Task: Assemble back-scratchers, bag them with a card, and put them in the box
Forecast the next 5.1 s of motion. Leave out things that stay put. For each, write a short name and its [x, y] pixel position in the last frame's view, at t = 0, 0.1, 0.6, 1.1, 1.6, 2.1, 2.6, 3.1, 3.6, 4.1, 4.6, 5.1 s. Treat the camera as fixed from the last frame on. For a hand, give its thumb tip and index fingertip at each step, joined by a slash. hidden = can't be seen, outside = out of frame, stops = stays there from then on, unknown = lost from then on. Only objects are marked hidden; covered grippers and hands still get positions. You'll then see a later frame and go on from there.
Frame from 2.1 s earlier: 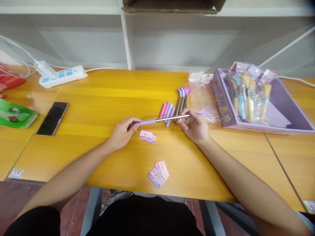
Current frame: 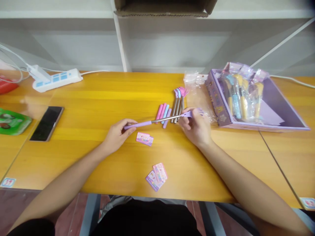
purple handle sleeve: [138, 125] [137, 123] [131, 123] [131, 125] [133, 127] [134, 131] [135, 131] [137, 128] [137, 128] [137, 129] [139, 125] hidden
telescopic metal rod with purple claw: [176, 117] [173, 117] [167, 119] [166, 121] [165, 125] [163, 128] [163, 129] [163, 127] [163, 128] [162, 129] [165, 124] [158, 146]
left hand: [135, 128]/[136, 125] [134, 127]/[135, 124] [133, 125]/[128, 122] [134, 127]/[127, 125] [136, 130]/[129, 127] [138, 132]/[131, 130] [140, 133]/[132, 131] [137, 129]/[133, 128] [136, 129]/[133, 129] [136, 130]/[133, 130] [139, 129]/[138, 126] [144, 149]/[149, 143]
right hand: [192, 109]/[181, 113] [185, 111]/[180, 113] [176, 120]/[176, 119] [175, 121]/[176, 121] [172, 125]/[172, 125] [168, 128]/[168, 128] [166, 129]/[166, 129] [167, 128]/[168, 127] [167, 129]/[167, 128] [166, 130]/[166, 129] [169, 125]/[167, 121] [169, 148]/[162, 144]

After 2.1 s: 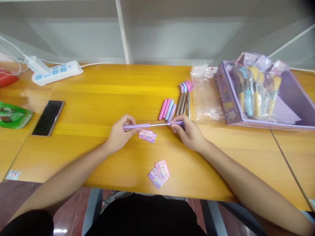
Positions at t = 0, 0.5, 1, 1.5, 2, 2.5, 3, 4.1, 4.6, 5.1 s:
purple handle sleeve: [136, 127] [137, 127] [139, 124] [139, 124] [139, 125] [141, 121] hidden hidden [92, 157] [95, 157]
telescopic metal rod with purple claw: [166, 124] [166, 125] [167, 123] [167, 124] [166, 125] [169, 120] [161, 143] [181, 152] [177, 158] [177, 161]
left hand: [141, 129]/[133, 125] [142, 130]/[134, 127] [139, 125]/[135, 124] [139, 125]/[136, 124] [139, 126]/[135, 126] [141, 125]/[141, 122] [146, 146]/[151, 140] [102, 156]/[116, 148] [98, 159]/[94, 156] [93, 155]/[91, 159]
right hand: [172, 125]/[172, 125] [170, 126]/[170, 125] [171, 124]/[172, 123] [171, 126]/[171, 124] [170, 127]/[170, 126] [174, 121]/[171, 117] [173, 145]/[166, 141] [247, 152]/[243, 143] [252, 160]/[244, 148] [249, 163]/[242, 153]

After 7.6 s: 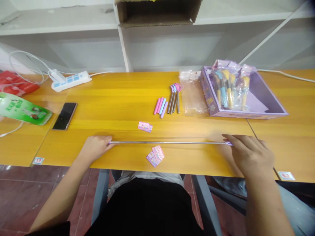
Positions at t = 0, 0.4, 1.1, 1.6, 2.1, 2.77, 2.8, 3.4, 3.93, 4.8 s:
telescopic metal rod with purple claw: [171, 143] [173, 144] [165, 144] [160, 144] [152, 145] [154, 143] [154, 144] [177, 144] [174, 149] [166, 144]
left hand: [115, 142]/[107, 145] [113, 143]/[106, 146] [104, 142]/[102, 143] [135, 146]/[133, 147] [145, 145]/[141, 147] [146, 144]/[140, 146] [146, 144]/[140, 146] [114, 142]/[107, 148] [112, 142]/[105, 148] [135, 145]/[129, 148]
right hand: [232, 140]/[223, 135] [232, 142]/[227, 138] [228, 144]/[222, 138] [186, 141]/[179, 137] [161, 144]/[157, 141] [163, 142]/[159, 139] [164, 142]/[160, 139] [239, 142]/[230, 138] [232, 148]/[229, 144] [200, 141]/[195, 138]

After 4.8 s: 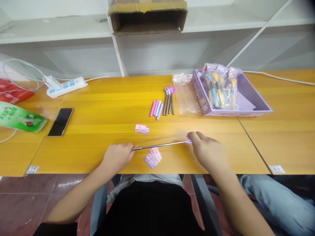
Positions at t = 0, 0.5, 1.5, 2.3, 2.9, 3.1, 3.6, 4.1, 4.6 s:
purple handle sleeve: hidden hidden [134, 123] [139, 127] [160, 119] [160, 122] [159, 128] [158, 134] [149, 124]
telescopic metal rod with purple claw: [163, 145] [155, 130] [139, 104] [147, 109] [180, 95] [153, 110] [142, 123] [142, 125] [131, 115]
clear plastic bag: [186, 95] [186, 95] [184, 95] [139, 119] [130, 118] [118, 112] [115, 112] [126, 112] [119, 110]
left hand: [133, 148]/[128, 151] [149, 137]/[145, 137] [137, 120]/[133, 119] [148, 133]/[146, 136] [139, 123]/[138, 127] [129, 114]/[129, 118] [123, 109]/[123, 115] [131, 115]/[132, 118] [124, 110]/[123, 113]
right hand: [195, 140]/[191, 139] [167, 124]/[164, 124] [188, 98]/[190, 93] [151, 125]/[147, 123] [167, 110]/[165, 112] [160, 120]/[160, 119] [152, 128]/[150, 135] [151, 128]/[148, 135] [153, 127]/[149, 125]

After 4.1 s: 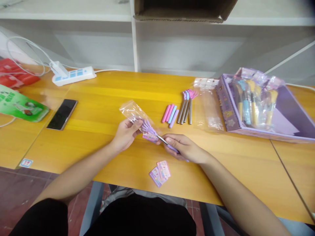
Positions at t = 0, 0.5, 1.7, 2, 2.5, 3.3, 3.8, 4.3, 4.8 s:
purple handle sleeve: [171, 147] [161, 132] [155, 133] [149, 136] [149, 135] [147, 134] [149, 135] stops
telescopic metal rod with purple claw: [153, 132] [141, 119] [127, 115] [125, 115] [130, 109] [133, 107] [138, 108] stops
clear plastic bag: [138, 117] [129, 113] [130, 115] [129, 117] [137, 118] [139, 119] [142, 122] [141, 116] [142, 117]
left hand: [143, 120]/[142, 122] [134, 112]/[132, 115] [143, 119]/[143, 123] [156, 136]/[156, 137] [158, 144]/[160, 142] [157, 140]/[156, 141] [157, 140]/[157, 139] [159, 144]/[157, 144] [160, 154]/[157, 143]
right hand: [165, 139]/[158, 145] [166, 138]/[160, 134] [163, 143]/[163, 142] [156, 150]/[160, 146] [152, 150]/[162, 148] [161, 149]/[159, 148] [160, 157]/[163, 154] [160, 147]/[163, 147] [159, 143]/[165, 147]

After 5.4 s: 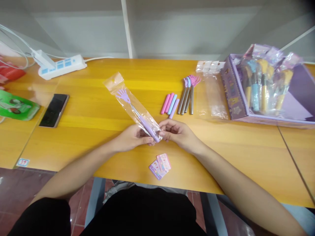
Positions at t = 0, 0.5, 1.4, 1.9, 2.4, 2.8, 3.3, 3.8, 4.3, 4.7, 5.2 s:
purple handle sleeve: [150, 129] [150, 129] [150, 137] [139, 156] [144, 178] [154, 185] [149, 198] stops
telescopic metal rod with purple claw: [129, 102] [131, 98] [143, 103] [139, 120] [151, 145] [153, 148] [153, 170] [151, 171] [153, 170] stops
clear plastic bag: [134, 109] [136, 107] [144, 114] [139, 137] [148, 160] [154, 166] [152, 176] [151, 175] [152, 173] stops
pink printed card: [164, 163] [164, 163] [164, 163] [163, 162] [169, 149] [168, 149] [172, 147] [175, 137] [161, 132] [161, 134] [160, 137]
left hand: [157, 141]/[157, 136] [157, 140]/[157, 134] [144, 119]/[145, 123] [141, 118]/[139, 120] [156, 146]/[151, 142] [159, 146]/[157, 131] [157, 138]/[153, 141] [157, 135]/[151, 142] [156, 131]/[156, 140] [157, 135]/[157, 139] [157, 138]/[156, 139]
right hand: [158, 134]/[158, 130] [157, 132]/[163, 135] [156, 144]/[157, 143] [168, 164]/[162, 154] [172, 156]/[170, 144] [172, 153]/[170, 144] [173, 151]/[176, 145] [171, 141]/[172, 133] [163, 137]/[157, 124] [167, 138]/[153, 124] [165, 134]/[159, 128]

